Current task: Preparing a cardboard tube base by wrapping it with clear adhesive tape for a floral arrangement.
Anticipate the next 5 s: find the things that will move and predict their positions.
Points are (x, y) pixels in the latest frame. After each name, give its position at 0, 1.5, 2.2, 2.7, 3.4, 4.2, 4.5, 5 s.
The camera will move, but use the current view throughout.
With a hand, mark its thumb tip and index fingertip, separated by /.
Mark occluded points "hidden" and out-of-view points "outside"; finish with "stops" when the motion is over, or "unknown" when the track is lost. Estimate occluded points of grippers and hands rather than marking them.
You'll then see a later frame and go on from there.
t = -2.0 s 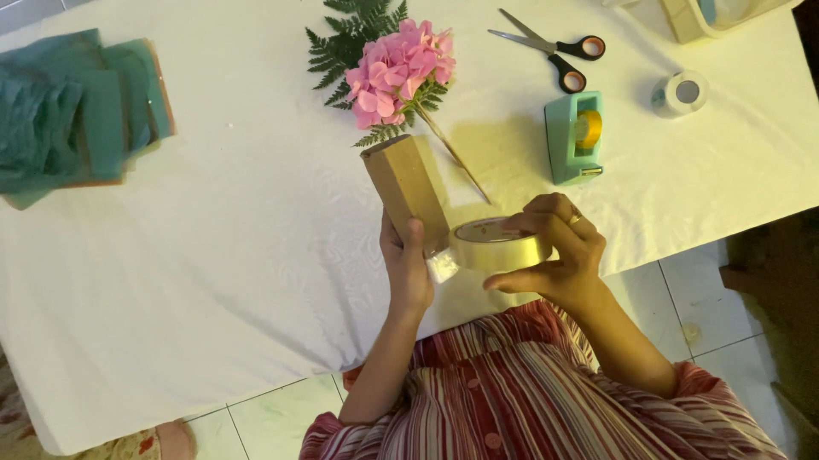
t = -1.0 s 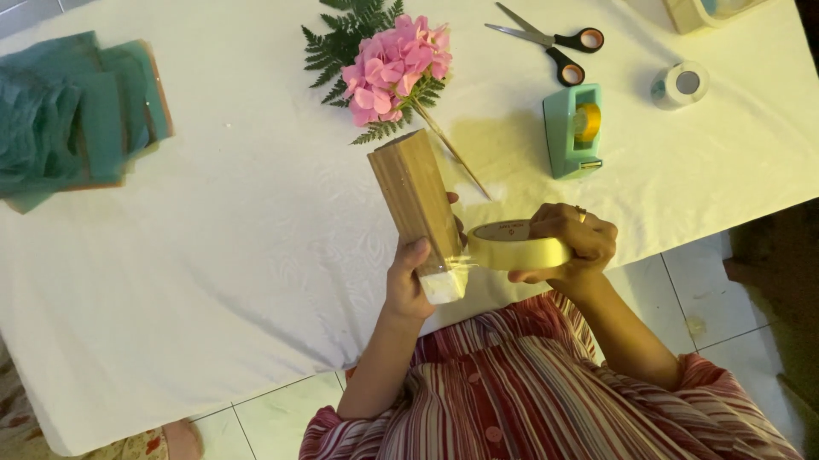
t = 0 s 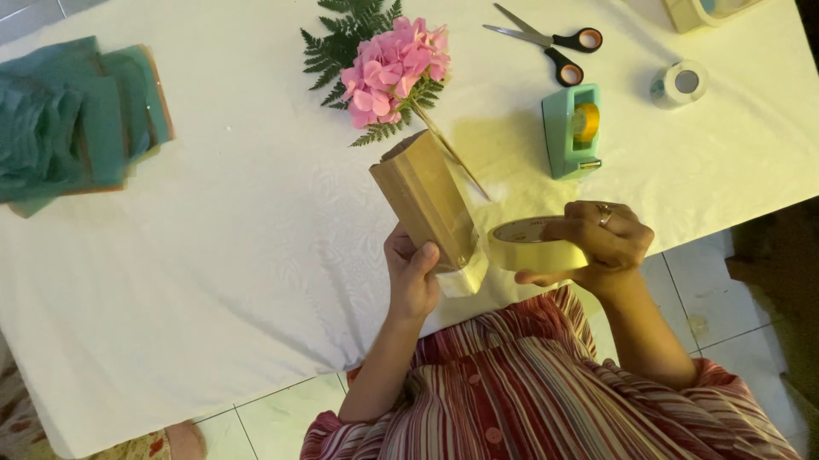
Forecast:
brown cardboard tube with white base: (429, 208) (451, 202) (423, 211) (431, 237) (457, 216) (411, 202) (418, 212) (426, 208)
large roll of clear tape: (536, 245) (521, 230) (534, 267) (539, 259) (532, 240) (546, 234) (535, 239) (509, 227)
left hand: (441, 242)/(435, 227) (420, 224)/(443, 193) (447, 253)/(435, 207) (423, 273)/(460, 223) (428, 252)/(450, 235) (420, 246)/(423, 244) (419, 262)/(434, 211) (410, 233)/(427, 210)
right hand: (520, 271)/(548, 239) (489, 246)/(508, 227) (546, 327)/(548, 276) (542, 284)/(559, 268) (490, 254)/(526, 249) (535, 288)/(567, 240) (522, 282)/(558, 249) (482, 253)/(516, 231)

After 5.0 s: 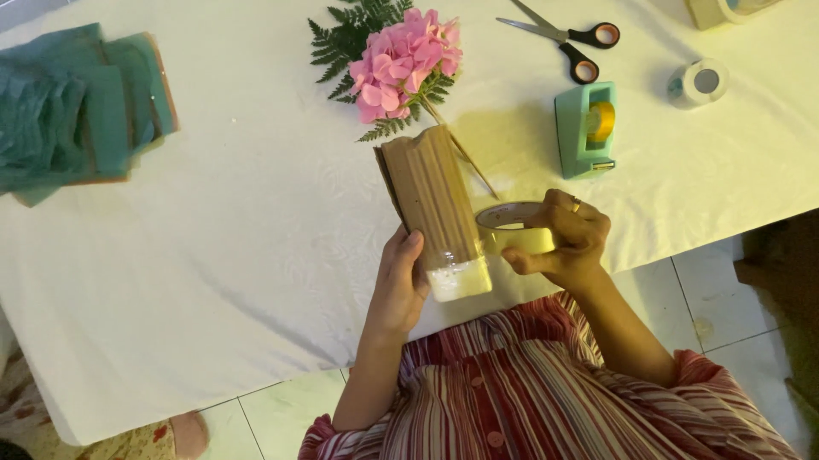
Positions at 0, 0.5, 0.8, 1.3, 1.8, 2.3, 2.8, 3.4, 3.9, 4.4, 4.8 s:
brown cardboard tube with white base: (434, 208) (365, 231) (324, 234) (334, 174) (387, 116) (478, 76) (455, 72) (440, 91) (408, 103) (296, 165) (334, 167)
large roll of clear tape: (517, 229) (434, 257) (395, 256) (370, 248) (360, 221) (382, 226) (417, 206) (410, 217) (485, 180) stops
black-handled scissors: (563, 37) (563, 37) (563, 41) (554, 48) outside (471, 157) (460, 163) (442, 177) (437, 193) outside outside
left hand: (417, 233)/(435, 209) (416, 271)/(366, 224) (374, 274)/(323, 234) (362, 254)/(303, 171) (360, 221)/(334, 101) (428, 202)/(413, 69) (427, 186)/(401, 72) (430, 201)/(399, 85) (408, 187)/(378, 101) (320, 224)/(338, 186) (361, 233)/(371, 181)
right hand: (490, 256)/(526, 234) (437, 288)/(437, 239) (587, 71)/(590, 43) (588, 63)/(591, 36) (611, 49)/outside (525, 204)/(548, 119) (523, 201)/(518, 116) (490, 191)/(495, 135) (475, 215)/(477, 143) (580, 43)/outside (594, 28)/outside

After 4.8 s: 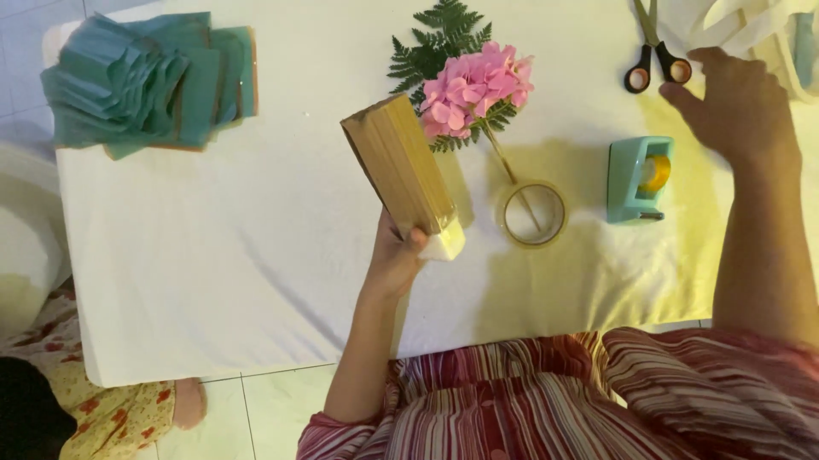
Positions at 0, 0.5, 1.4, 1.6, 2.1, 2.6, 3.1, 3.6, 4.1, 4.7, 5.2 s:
brown cardboard tube with white base: (403, 172) (432, 210) (453, 189) (449, 216) (438, 211) stops
large roll of clear tape: (532, 213) (532, 213) (532, 213) (532, 213) (571, 184) (537, 244) (527, 246) (531, 243) (491, 271) (481, 321) (479, 319)
left hand: (416, 236)/(429, 191) (487, 284)/(467, 203) (472, 229)/(428, 188) (449, 239)/(418, 212) (441, 254)/(413, 219) (556, 301)/(526, 238) (519, 281)/(505, 259) (477, 242)/(486, 232) (456, 293)/(476, 273) (477, 289)/(450, 316) (483, 293)/(460, 317)
right hand: (665, 87)/(692, 62) (490, 238)/(484, 222) (482, 242)/(472, 225) (585, 229)/(568, 192) (563, 241)/(577, 209) (540, 304)/(540, 254) (522, 315)/(542, 265) (533, 299)/(538, 264) (540, 317)/(523, 317) (537, 319)/(514, 317) (530, 320)/(521, 314)

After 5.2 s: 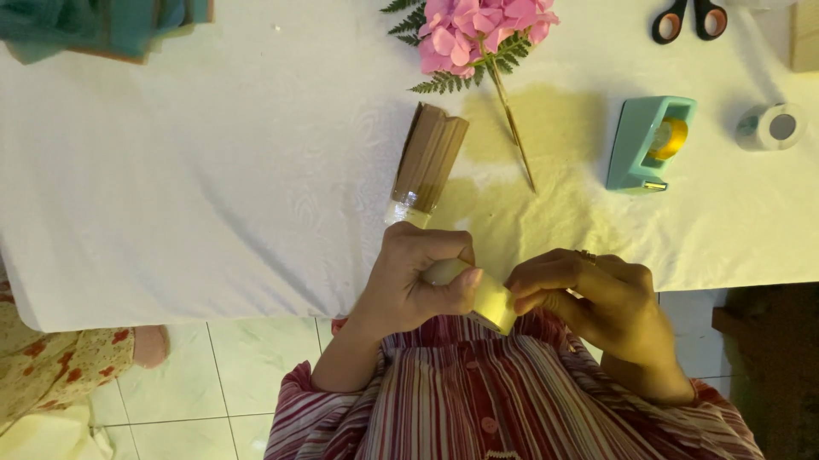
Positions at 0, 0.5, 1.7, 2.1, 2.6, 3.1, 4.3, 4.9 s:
brown cardboard tube with white base: (426, 164) (426, 164) (426, 164) (426, 164) (426, 164) (426, 164) (449, 155) (471, 174)
large roll of clear tape: (473, 294) (472, 293) (486, 271) (489, 269) (467, 251) (493, 242) (519, 239) (525, 239)
left hand: (484, 267)/(452, 290) (484, 274)/(455, 286) (472, 230)/(475, 188) (499, 286)/(493, 266) (447, 251)/(443, 253) (438, 236)/(428, 241) (444, 199)/(427, 162) (457, 202)/(458, 199)
right hand: (527, 296)/(519, 289) (527, 287)/(511, 280) (520, 256)/(518, 258) (505, 267)/(502, 270) (485, 304)/(486, 272) (477, 266)/(475, 212) (511, 225)/(498, 188) (503, 209)/(490, 196)

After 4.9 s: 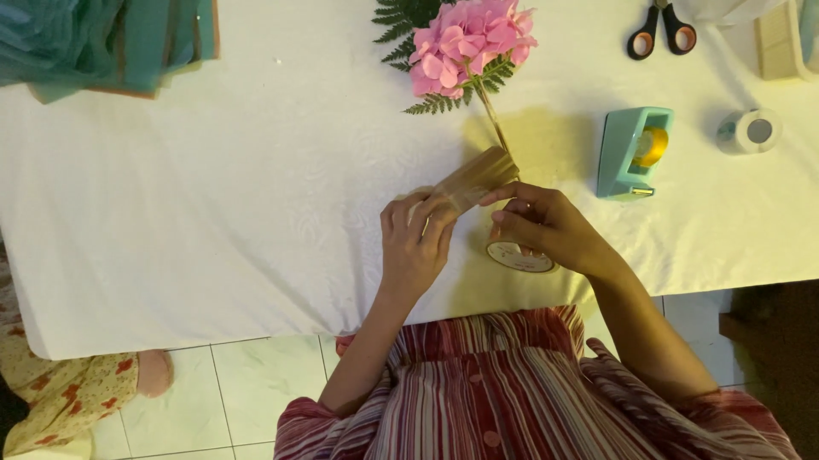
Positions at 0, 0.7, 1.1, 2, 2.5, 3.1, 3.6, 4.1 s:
brown cardboard tube with white base: (466, 187) (469, 187) (468, 185) (458, 167) (463, 206) (493, 233) (499, 240) (490, 218)
large roll of clear tape: (521, 245) (514, 253) (512, 254) (494, 240) (537, 240) (578, 261) (588, 253) (563, 212)
left hand: (453, 213)/(455, 210) (444, 216)/(476, 196) (442, 219)/(474, 193) (458, 199)/(445, 165) (476, 235)/(433, 198) (491, 267)/(453, 210) (480, 286)/(444, 220) (477, 258)/(450, 202)
right hand: (498, 218)/(485, 206) (493, 222)/(482, 208) (489, 221)/(478, 210) (501, 245)/(507, 210) (531, 275)/(555, 258) (561, 296)/(594, 283) (570, 295)/(605, 272) (524, 231)/(540, 213)

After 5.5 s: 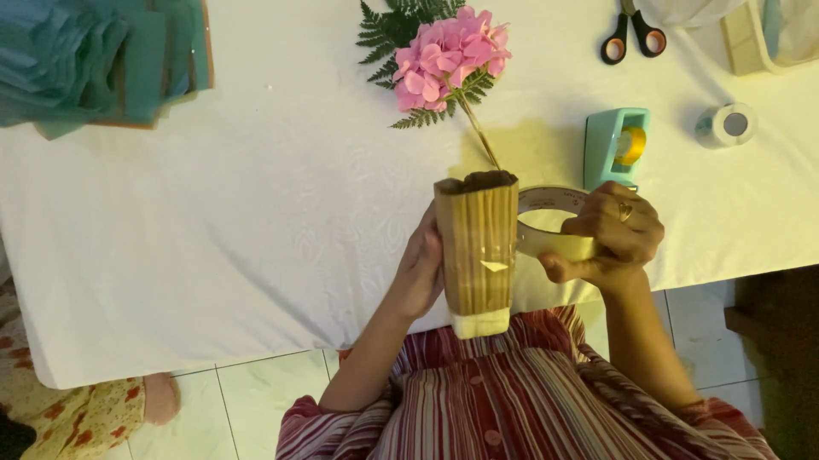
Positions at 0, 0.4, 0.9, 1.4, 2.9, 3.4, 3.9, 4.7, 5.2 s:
brown cardboard tube with white base: (477, 250) (468, 230) (469, 232) (450, 218) (448, 246) (472, 209) (433, 170) (444, 129) (439, 119)
large roll of clear tape: (558, 224) (550, 218) (545, 226) (522, 221) (543, 217) (546, 201) (462, 203) (447, 206) (436, 209)
left hand: (431, 227)/(470, 180) (469, 226)/(472, 198) (439, 219)/(469, 187) (465, 225)/(415, 194) (416, 243)/(467, 206) (494, 232)/(479, 190) (444, 199)/(416, 149) (445, 177)/(430, 92) (435, 177)/(432, 63)
right hand: (535, 255)/(570, 239) (523, 240)/(561, 233) (520, 250)/(552, 239) (479, 236)/(513, 228) (530, 236)/(561, 234) (520, 194)/(545, 219) (480, 210)/(477, 194) (610, 42)/(655, 36) (653, 54)/(666, 38)

